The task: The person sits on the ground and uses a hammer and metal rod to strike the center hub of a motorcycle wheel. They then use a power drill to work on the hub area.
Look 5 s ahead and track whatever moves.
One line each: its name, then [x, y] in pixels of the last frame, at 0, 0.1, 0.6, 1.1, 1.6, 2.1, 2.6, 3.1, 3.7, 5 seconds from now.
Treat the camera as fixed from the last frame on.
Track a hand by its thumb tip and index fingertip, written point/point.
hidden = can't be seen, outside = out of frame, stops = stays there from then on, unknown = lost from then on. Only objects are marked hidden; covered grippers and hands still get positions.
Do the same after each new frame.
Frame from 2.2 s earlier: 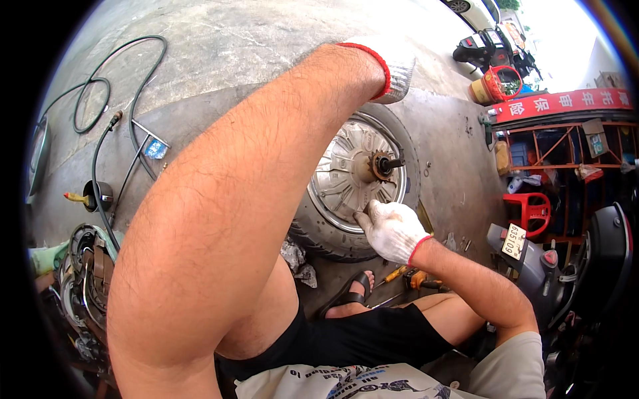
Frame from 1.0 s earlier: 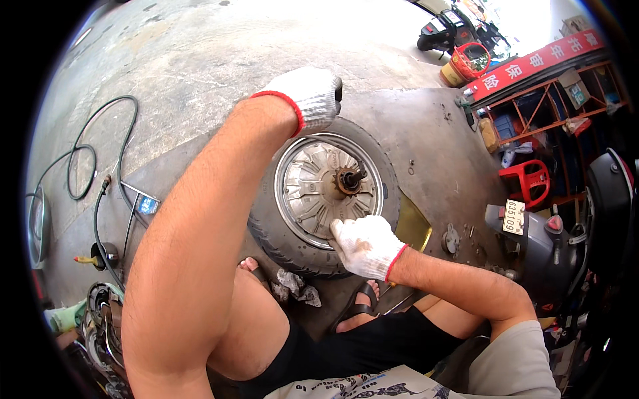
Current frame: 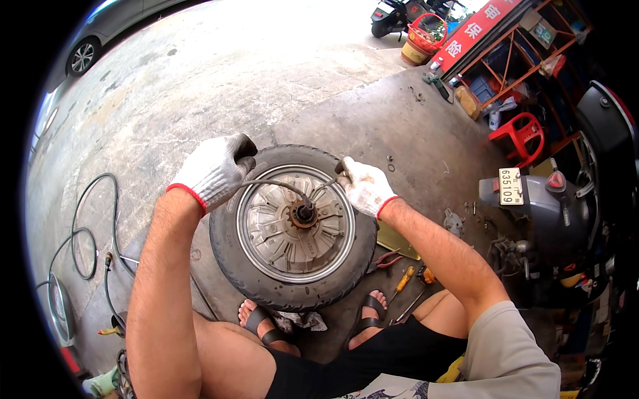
right hand: [341, 178]/[343, 170] [341, 177]/[342, 168] [337, 179]/[338, 171] [333, 176]/[337, 170] [336, 174]/[335, 172] [332, 170]/[337, 174] [333, 175]/[336, 173] [330, 169]/[337, 169] [330, 170]/[340, 163] [307, 164]/[311, 157]

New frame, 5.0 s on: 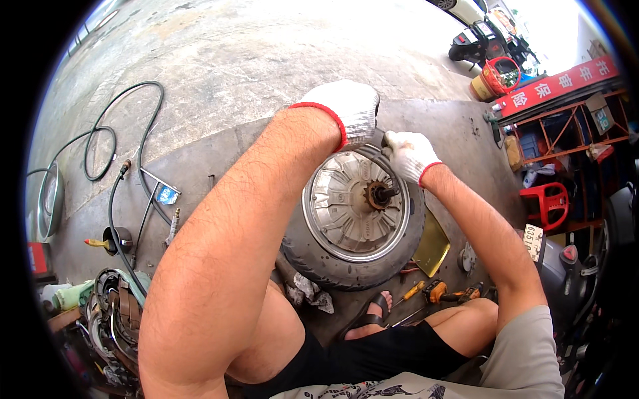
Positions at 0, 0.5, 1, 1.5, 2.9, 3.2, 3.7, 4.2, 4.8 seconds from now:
short metal rod (hex bit): hidden hidden hidden hidden [404, 226] [401, 225] [397, 227] [397, 237] [388, 242]
right hand: [386, 150]/[389, 145] [382, 143]/[392, 141] [368, 140]/[368, 134] [367, 144]/[361, 136] [420, 227]/[424, 223] [417, 228]/[421, 223] [415, 232]/[413, 226] [404, 239]/[413, 235] [398, 252]/[397, 244]

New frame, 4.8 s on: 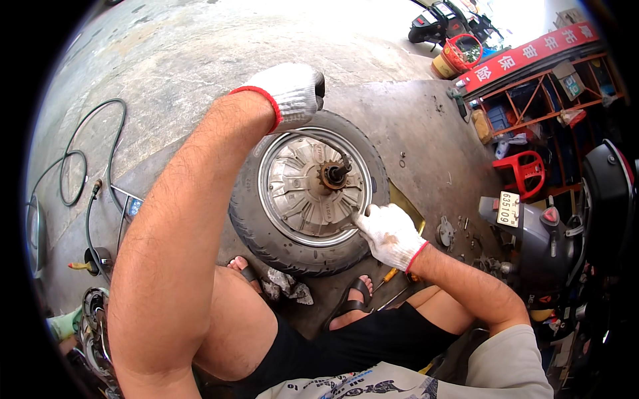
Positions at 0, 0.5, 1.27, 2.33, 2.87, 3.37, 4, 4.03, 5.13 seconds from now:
wooden-handled hammer: hidden hidden hidden hidden hidden [503, 301] [391, 198] [388, 197] [430, 173]
left hand: [316, 101]/[312, 96] [313, 99]/[311, 95] [315, 124]/[319, 115] [294, 135]/[303, 132] [299, 147]/[307, 138] [303, 146]/[303, 147] [315, 152]/[312, 154] [315, 152]/[312, 154] [310, 153]/[308, 156]
right hand: [365, 232]/[362, 224] [355, 231]/[361, 226] [435, 263]/[434, 259] [378, 333]/[389, 331] [352, 352]/[361, 351] [502, 303]/[500, 290] [380, 195]/[370, 184] [374, 193]/[365, 182] [415, 170]/[399, 154]

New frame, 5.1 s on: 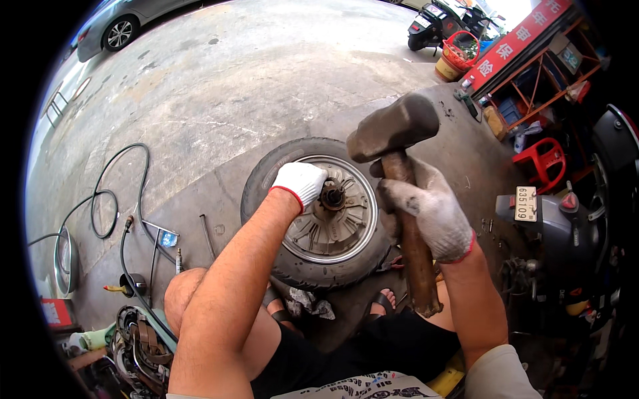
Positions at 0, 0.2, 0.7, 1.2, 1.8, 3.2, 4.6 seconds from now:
wooden-handled hammer: [404, 185] [380, 210] [375, 211] [386, 201] [516, 252] hidden hidden
left hand: [314, 180]/[314, 182] [319, 179]/[318, 181] [319, 179]/[318, 179] [319, 178]/[318, 178] [307, 177]/[309, 174] [206, 159]/[206, 162] [311, 220]/[312, 210]
right hand: [385, 184]/[374, 172] [364, 209]/[361, 206] [354, 209]/[349, 201] [368, 203]/[362, 194] [517, 251]/[500, 239] [400, 352]/[400, 353] [388, 238]/[386, 228]

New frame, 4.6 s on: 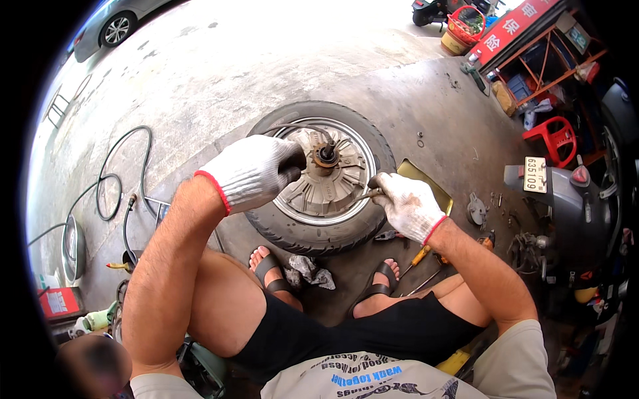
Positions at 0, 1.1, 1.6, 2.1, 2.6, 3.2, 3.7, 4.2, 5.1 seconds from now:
short metal rod (hex bit): [365, 196] [349, 206] [362, 197] [362, 197] [362, 197] hidden hidden hidden [321, 179]
orange and black power drill: [486, 242] [486, 242] [486, 242] [486, 242] [491, 252] [545, 197] [408, 198] [397, 205] [353, 187]
metal socket: hidden hidden hidden hidden hidden [344, 192] [397, 195] [384, 199] [391, 189]
left hand: [293, 173]/[296, 165] [291, 167]/[296, 157] [288, 172]/[292, 163] [286, 172]/[292, 168] [403, 239]/[403, 234] [336, 193]/[360, 181] [366, 182]/[386, 173] [349, 183]/[363, 179] [332, 174]/[370, 162]
right hand: [381, 196]/[379, 186] [369, 206]/[362, 198] [423, 191]/[422, 175] [449, 297]/[452, 291] [471, 243]/[468, 252] [514, 212]/[515, 198] [426, 245]/[426, 223] [418, 244]/[416, 222] [400, 229]/[395, 208]

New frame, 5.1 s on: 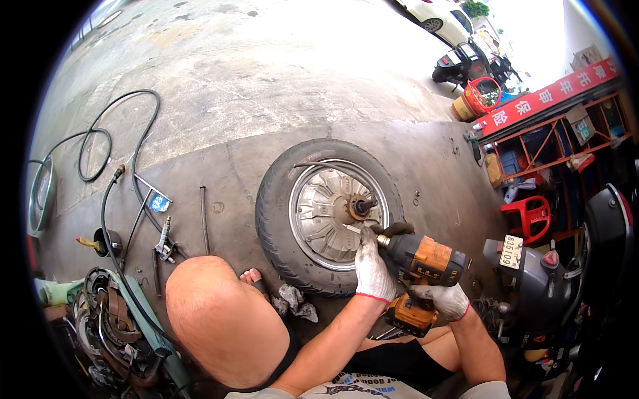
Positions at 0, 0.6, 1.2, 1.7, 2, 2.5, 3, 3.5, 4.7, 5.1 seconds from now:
short metal rod (hex bit): [351, 228] [315, 215] [308, 208] [303, 208] [303, 208] [303, 208] [302, 208] [303, 208] hidden [363, 214]
orange and black power drill: [423, 264] [399, 224] [382, 207] [372, 194] [370, 190] [369, 187] [371, 191] [370, 193] [378, 200] [464, 225]
metal socket: [382, 239] [342, 215] [328, 206] [319, 202] [318, 203] [318, 202] [319, 202] [318, 202] [322, 204] [398, 218]
left hand: [363, 227]/[399, 225] [324, 210]/[344, 202] [317, 204]/[335, 194] [309, 206]/[326, 187] [308, 206]/[327, 184] [308, 202]/[330, 183] [306, 203]/[324, 185] [307, 205]/[322, 188] [309, 203]/[323, 189] [375, 211]/[395, 205]
right hand: [413, 289]/[410, 270] [393, 254]/[392, 232] [375, 236]/[373, 218] [379, 218]/[368, 200] [382, 201]/[374, 190] [380, 208]/[365, 190] [383, 209]/[370, 193] [379, 205]/[373, 196] [387, 202]/[380, 188] [468, 248]/[456, 227]

